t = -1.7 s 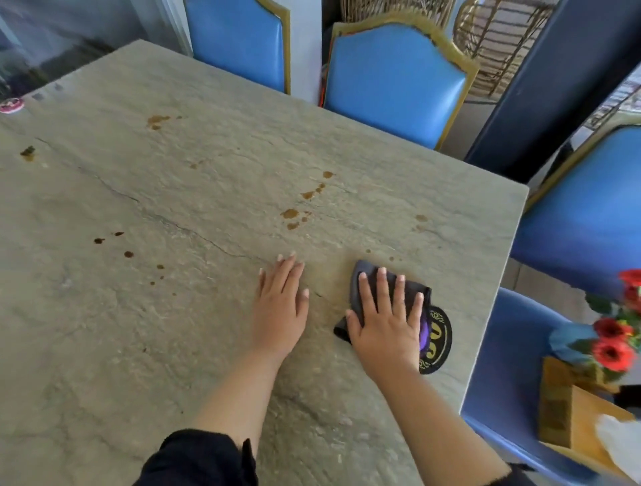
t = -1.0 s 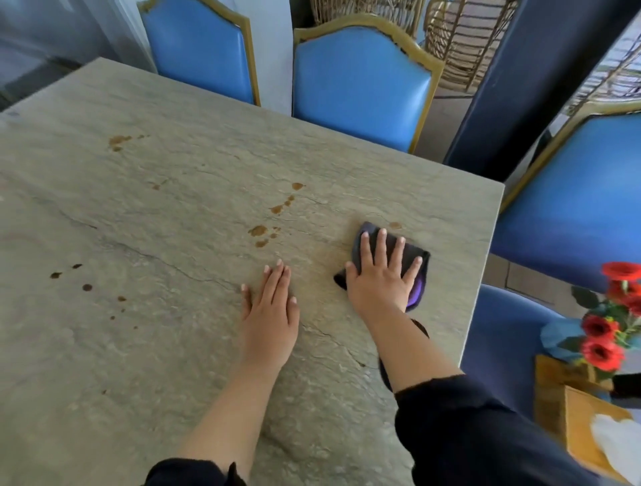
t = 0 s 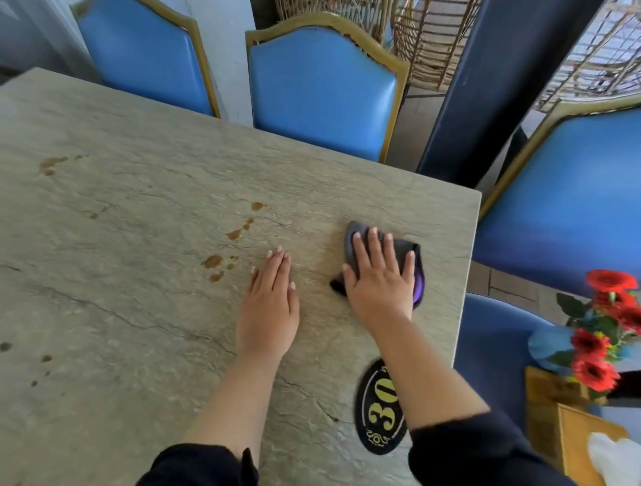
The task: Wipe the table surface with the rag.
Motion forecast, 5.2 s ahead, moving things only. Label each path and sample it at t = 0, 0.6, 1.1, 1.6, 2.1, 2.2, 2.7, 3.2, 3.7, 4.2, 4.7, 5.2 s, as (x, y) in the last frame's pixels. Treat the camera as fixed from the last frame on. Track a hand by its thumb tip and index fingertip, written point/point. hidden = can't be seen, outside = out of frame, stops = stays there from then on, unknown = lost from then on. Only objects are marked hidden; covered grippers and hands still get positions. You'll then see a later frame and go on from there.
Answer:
dark gray folded rag: (380, 269) (374, 241) (402, 304) (319, 306) (300, 247) (275, 242) (226, 215) (205, 217) (192, 260) (162, 373) (161, 376) (153, 377)
left hand: (290, 282)/(285, 255) (289, 282)/(284, 253) (289, 284)/(285, 258) (267, 278)/(278, 259) (341, 246)/(331, 220) (313, 236)/(306, 214) (257, 211)/(254, 190) (237, 212)/(233, 189) (224, 255)/(221, 228) (205, 374)/(205, 334) (204, 382)/(207, 340) (197, 376)/(193, 335)
right hand: (350, 261)/(362, 230) (343, 237)/(358, 210) (361, 299)/(379, 263) (301, 294)/(297, 267) (386, 284)/(399, 253) (372, 274)/(383, 242) (326, 242)/(340, 220) (298, 255)/(314, 223) (287, 290)/(296, 249) (278, 299)/(285, 259) (250, 321)/(267, 286) (239, 346)/(251, 306)

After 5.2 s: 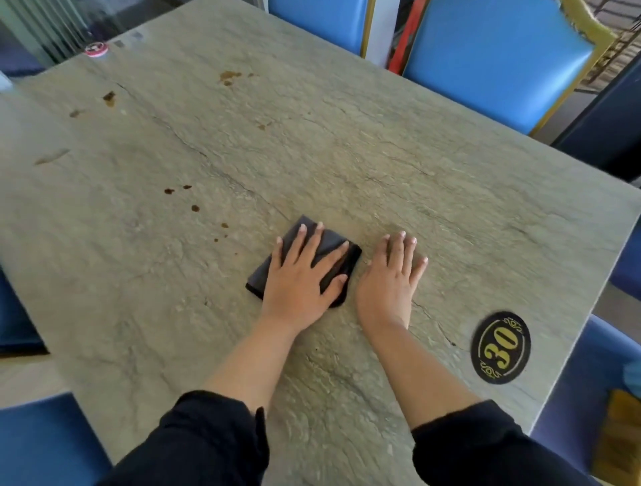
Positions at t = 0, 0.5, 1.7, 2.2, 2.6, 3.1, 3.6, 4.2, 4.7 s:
dark gray folded rag: (306, 265) (222, 287) (315, 392) (342, 471) outside outside outside outside (230, 471)
left hand: (340, 275)/(340, 243) (262, 288)/(258, 256) (359, 417)/(364, 367) outside/(400, 460) (256, 393)/(262, 351) (239, 403)/(249, 357) (262, 431)/(252, 363) (277, 445)/(288, 394) (205, 341)/(222, 306)
right hand: (377, 264)/(393, 234) (343, 325)/(353, 294) (454, 479)/(467, 424) (466, 478)/(471, 429) (310, 474)/(346, 426) outside outside outside (190, 463)/(229, 404)

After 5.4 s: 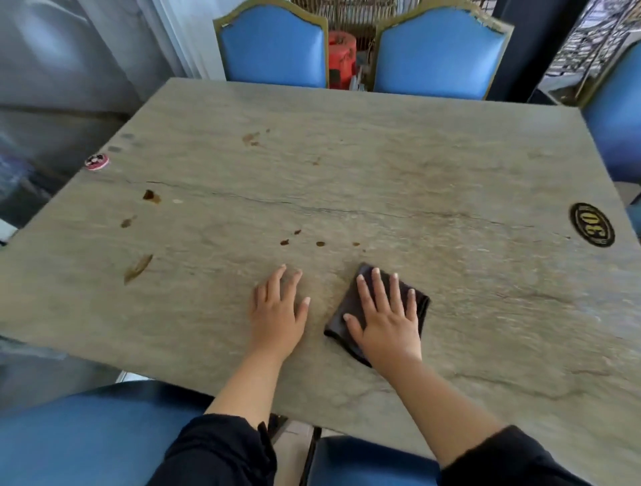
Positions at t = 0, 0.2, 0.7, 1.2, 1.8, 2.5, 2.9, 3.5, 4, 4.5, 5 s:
dark gray folded rag: (380, 315) (361, 270) (339, 261) (338, 247) (336, 240) (358, 242) (348, 183) (333, 167) (322, 153) (310, 161) (302, 179)
left hand: (305, 298)/(296, 277) (291, 272)/(265, 251) (261, 252)/(263, 231) (265, 230)/(275, 212) (259, 225)/(272, 207) (381, 248)/(382, 226) (365, 180)/(366, 165) (349, 164)/(352, 149) (338, 151)/(338, 137) (326, 158)/(325, 145) (317, 176)/(320, 160)
right hand: (349, 312)/(364, 276) (332, 262)/(354, 234) (316, 251)/(341, 229) (316, 237)/(337, 214) (312, 234)/(328, 209) (415, 268)/(436, 249) (398, 216)/(416, 197) (366, 180)/(377, 162) (366, 182)/(378, 162) (365, 182)/(376, 164) (336, 209)/(347, 185)

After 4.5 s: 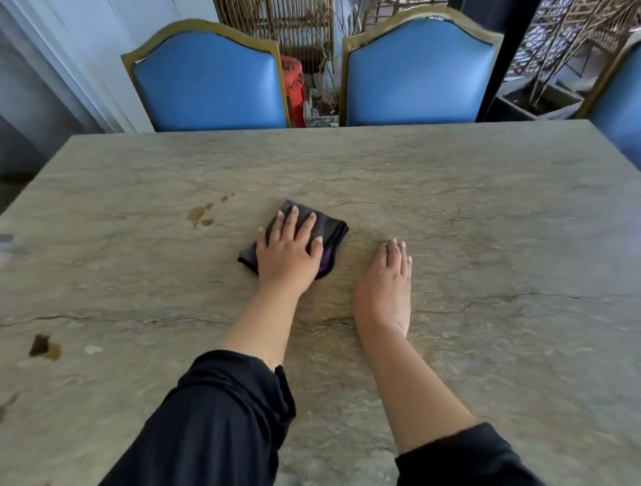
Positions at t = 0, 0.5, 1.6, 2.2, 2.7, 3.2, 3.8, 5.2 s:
dark gray folded rag: (294, 241) (289, 274) (301, 213) (279, 322) outside outside (217, 386) (116, 362)
left hand: (317, 236)/(311, 214) (312, 269)/(311, 240) (320, 209)/(317, 190) (304, 324)/(300, 287) outside/(333, 472) outside/(266, 433) (95, 417)/(110, 366) (86, 303)/(106, 271)
right hand: (386, 269)/(393, 237) (356, 324)/(364, 282) (364, 261)/(374, 225) (359, 347)/(367, 304) (366, 365)/(356, 333) outside/(301, 425) (175, 382)/(218, 339) (71, 357)/(115, 311)

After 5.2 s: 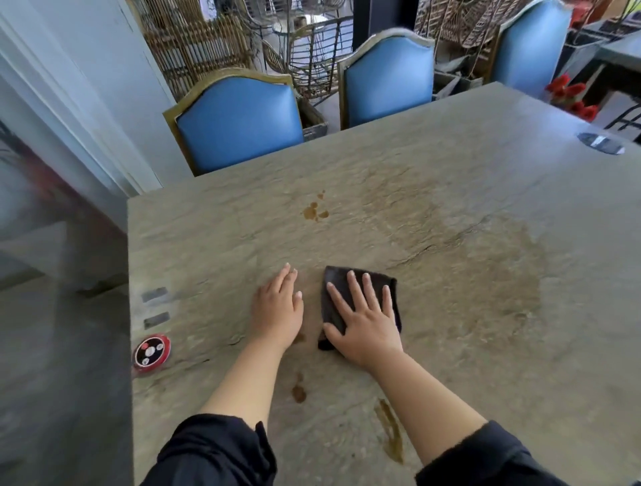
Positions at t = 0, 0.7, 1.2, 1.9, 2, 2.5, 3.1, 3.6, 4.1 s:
dark gray folded rag: (361, 307) (382, 239) (348, 225) (305, 198) (292, 212) (312, 203) (323, 214) (331, 182) (315, 219)
left hand: (297, 289)/(292, 265) (294, 262)/(275, 237) (279, 249)/(266, 227) (261, 232)/(246, 212) (262, 232)/(247, 213) (268, 221)/(253, 202) (282, 215)/(269, 196) (287, 214)/(274, 194) (290, 208)/(275, 196)
right hand: (324, 321)/(330, 280) (348, 241)/(368, 214) (315, 227)/(336, 202) (277, 205)/(287, 181) (266, 221)/(268, 195) (289, 208)/(295, 186) (299, 219)/(302, 195) (305, 186)/(312, 167) (341, 209)/(342, 188)

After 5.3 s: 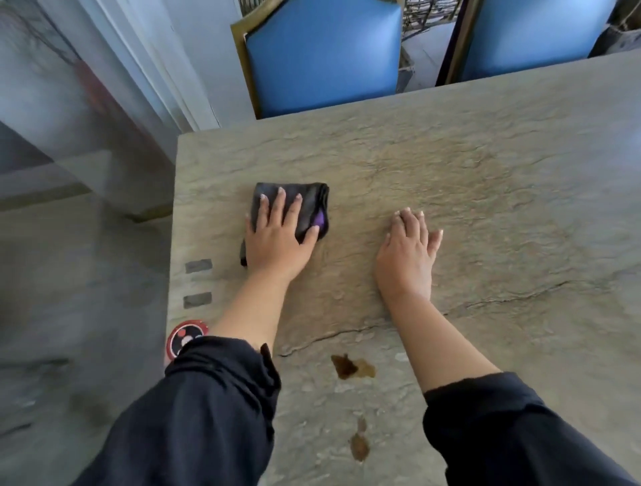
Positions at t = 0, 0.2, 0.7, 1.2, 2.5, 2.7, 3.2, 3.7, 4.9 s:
dark gray folded rag: (286, 221) (328, 309) (326, 350) (342, 346) (361, 469) (324, 424) (339, 436) outside outside
left hand: (315, 225)/(295, 195) (363, 327)/(343, 280) (359, 374)/(345, 321) (379, 362)/(358, 313) outside/(208, 477) outside/(194, 480) outside/(194, 479) outside outside
right hand: (397, 239)/(402, 211) (397, 249)/(393, 220) (416, 319)/(403, 285) (437, 360)/(424, 315) (329, 468)/(354, 399) (279, 435)/(293, 368) (295, 451)/(296, 387) outside outside

